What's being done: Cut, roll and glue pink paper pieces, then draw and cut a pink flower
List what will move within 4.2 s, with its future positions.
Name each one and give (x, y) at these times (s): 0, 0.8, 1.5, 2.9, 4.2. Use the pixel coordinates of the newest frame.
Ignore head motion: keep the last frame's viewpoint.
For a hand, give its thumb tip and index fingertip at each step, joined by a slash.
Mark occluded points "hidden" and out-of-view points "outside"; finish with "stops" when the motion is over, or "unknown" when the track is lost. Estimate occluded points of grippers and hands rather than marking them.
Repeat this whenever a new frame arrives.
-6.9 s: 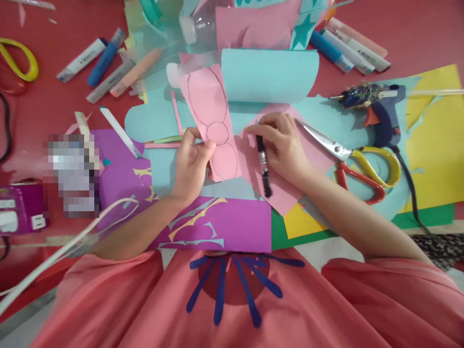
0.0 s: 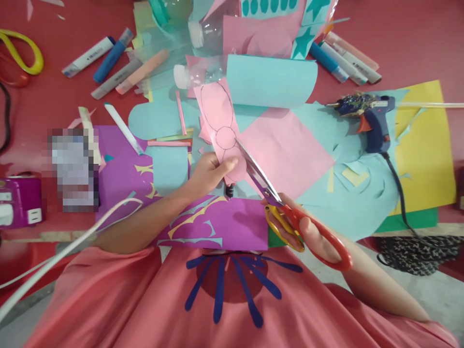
pink paper strip with drawn petals: (221, 129) (232, 124) (238, 129) (235, 141) (224, 146)
left hand: (241, 159)/(231, 183) (239, 158)/(232, 177) (239, 160)/(232, 177) (238, 154)/(224, 173) (253, 160)/(235, 176)

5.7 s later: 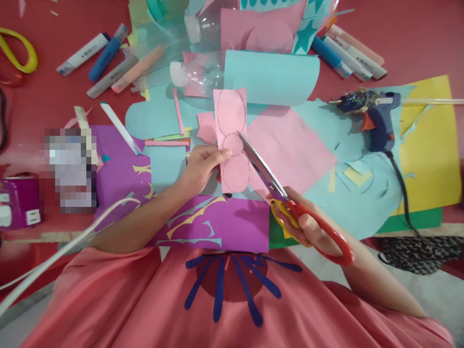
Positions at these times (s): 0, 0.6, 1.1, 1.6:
pink paper strip with drawn petals: (232, 141) (237, 145) (235, 157) (239, 163)
left hand: (236, 153)/(210, 170) (239, 149)/(206, 169) (238, 150)/(226, 164) (242, 159)/(228, 172)

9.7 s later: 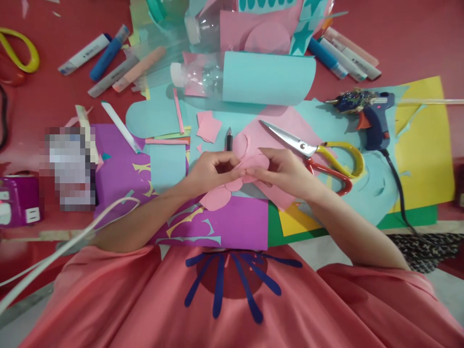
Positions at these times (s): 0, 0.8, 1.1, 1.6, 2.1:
pink paper strip with drawn petals: (233, 180) (233, 155) (216, 151) (201, 143) (198, 143)
left hand: (254, 173)/(232, 176) (246, 160)/(230, 169) (234, 147)/(220, 168) (240, 152)/(228, 169) (234, 155)/(228, 167)
right hand: (239, 172)/(261, 174) (254, 155)/(258, 158) (244, 166)/(257, 181) (275, 150)/(270, 159) (320, 174)/(316, 145)

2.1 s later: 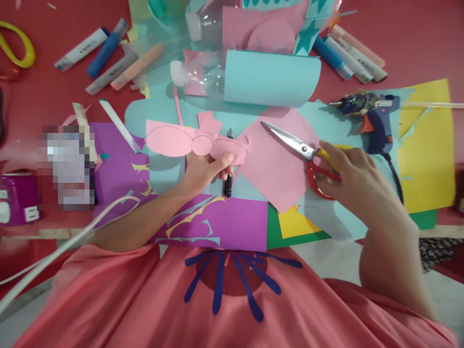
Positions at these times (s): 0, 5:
pink paper strip with drawn petals: (198, 144) (212, 138)
scissors with red and yellow handles: (316, 157) (284, 206)
right hand: (320, 176)/(318, 147) (307, 226)/(267, 211)

